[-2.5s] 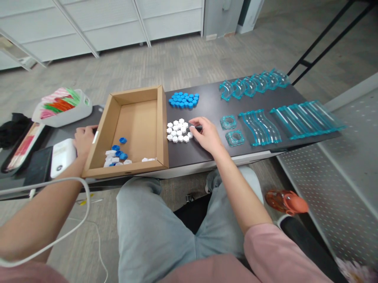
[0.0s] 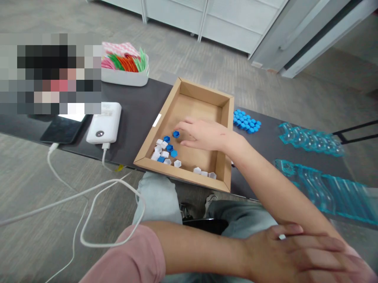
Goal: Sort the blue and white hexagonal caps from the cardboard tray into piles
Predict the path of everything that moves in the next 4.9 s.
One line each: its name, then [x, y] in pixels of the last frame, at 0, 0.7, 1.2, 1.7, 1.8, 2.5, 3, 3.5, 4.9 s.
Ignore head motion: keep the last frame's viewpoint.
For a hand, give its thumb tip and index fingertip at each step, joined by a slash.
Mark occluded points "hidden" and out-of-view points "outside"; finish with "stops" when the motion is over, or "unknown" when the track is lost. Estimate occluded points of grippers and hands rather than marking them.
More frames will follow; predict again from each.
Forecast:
blue hexagonal cap: [176, 134] [272, 105] [254, 118] [255, 118] [257, 118] hidden hidden hidden hidden
blue hexagonal cap: [174, 153] [174, 153] [174, 153] [174, 153] [174, 153] [174, 153] [174, 153] [178, 156] [255, 120]
left hand: [236, 235]/[234, 253] outside outside/[329, 263] outside/[320, 260] outside/[319, 259] outside/[320, 260] [313, 280]/[324, 264] [316, 261]/[324, 250] outside/[322, 257]
right hand: [181, 143]/[175, 135] [265, 104]/[272, 102] [253, 117]/[255, 117] [256, 117]/[254, 116] [257, 115]/[255, 114] [255, 108]/[250, 112] [244, 110]/[240, 109] [177, 160]/[174, 161] [253, 116]/[252, 116]

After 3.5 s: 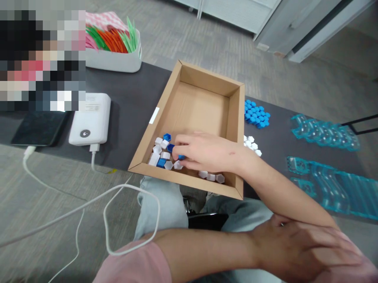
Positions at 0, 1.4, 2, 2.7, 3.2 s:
blue hexagonal cap: [180, 156] [265, 111] hidden hidden hidden
white hexagonal cap: [178, 165] [178, 165] [178, 165] [194, 152] [248, 126]
left hand: [339, 274]/[343, 257] outside/[341, 266] [318, 276]/[338, 262] outside/[326, 260] outside/[333, 276]
right hand: [179, 161]/[176, 162] [264, 107]/[262, 106] [251, 100]/[247, 96] [195, 156]/[193, 157] [245, 129]/[245, 127]

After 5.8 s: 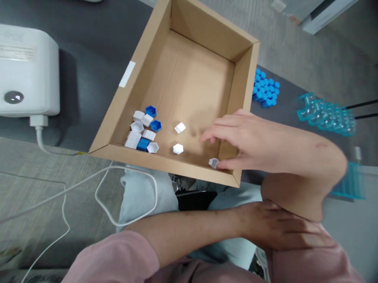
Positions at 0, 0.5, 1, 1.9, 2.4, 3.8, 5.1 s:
white hexagonal cap: [214, 163] [197, 151] [198, 147] [252, 116] hidden hidden hidden
white hexagonal cap: [180, 127] [180, 127] [180, 127] [180, 127] [180, 127] [249, 116] hidden
right hand: [211, 160]/[203, 146] [203, 126]/[196, 122] [198, 151]/[199, 149] [252, 117]/[253, 114] [253, 107]/[248, 108] [251, 115]/[248, 116] [184, 151]/[176, 150]

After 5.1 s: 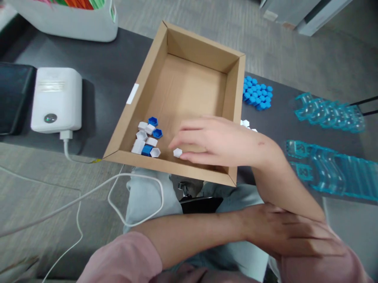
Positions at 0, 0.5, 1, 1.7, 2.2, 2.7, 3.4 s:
white hexagonal cap: [178, 153] [260, 85] [252, 123] hidden hidden hidden hidden
white hexagonal cap: [155, 153] [155, 153] [155, 153] [155, 153] [196, 125] [258, 83] [240, 121]
right hand: [182, 154]/[175, 154] [253, 89]/[262, 82] [241, 122]/[247, 124] [244, 90]/[244, 94] [166, 153]/[158, 160] [252, 95]/[258, 66] [236, 119]/[242, 117]

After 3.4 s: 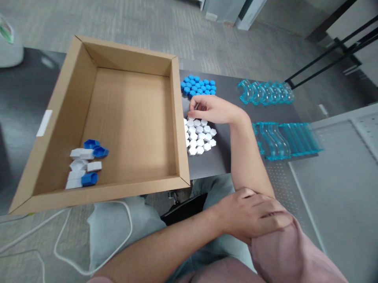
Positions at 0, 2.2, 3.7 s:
white hexagonal cap: [94, 166] [199, 90] hidden
left hand: [272, 231]/[285, 218] [268, 220]/[289, 219] unknown
right hand: [185, 118]/[192, 114] [189, 96]/[195, 89] [132, 123]/[133, 121]

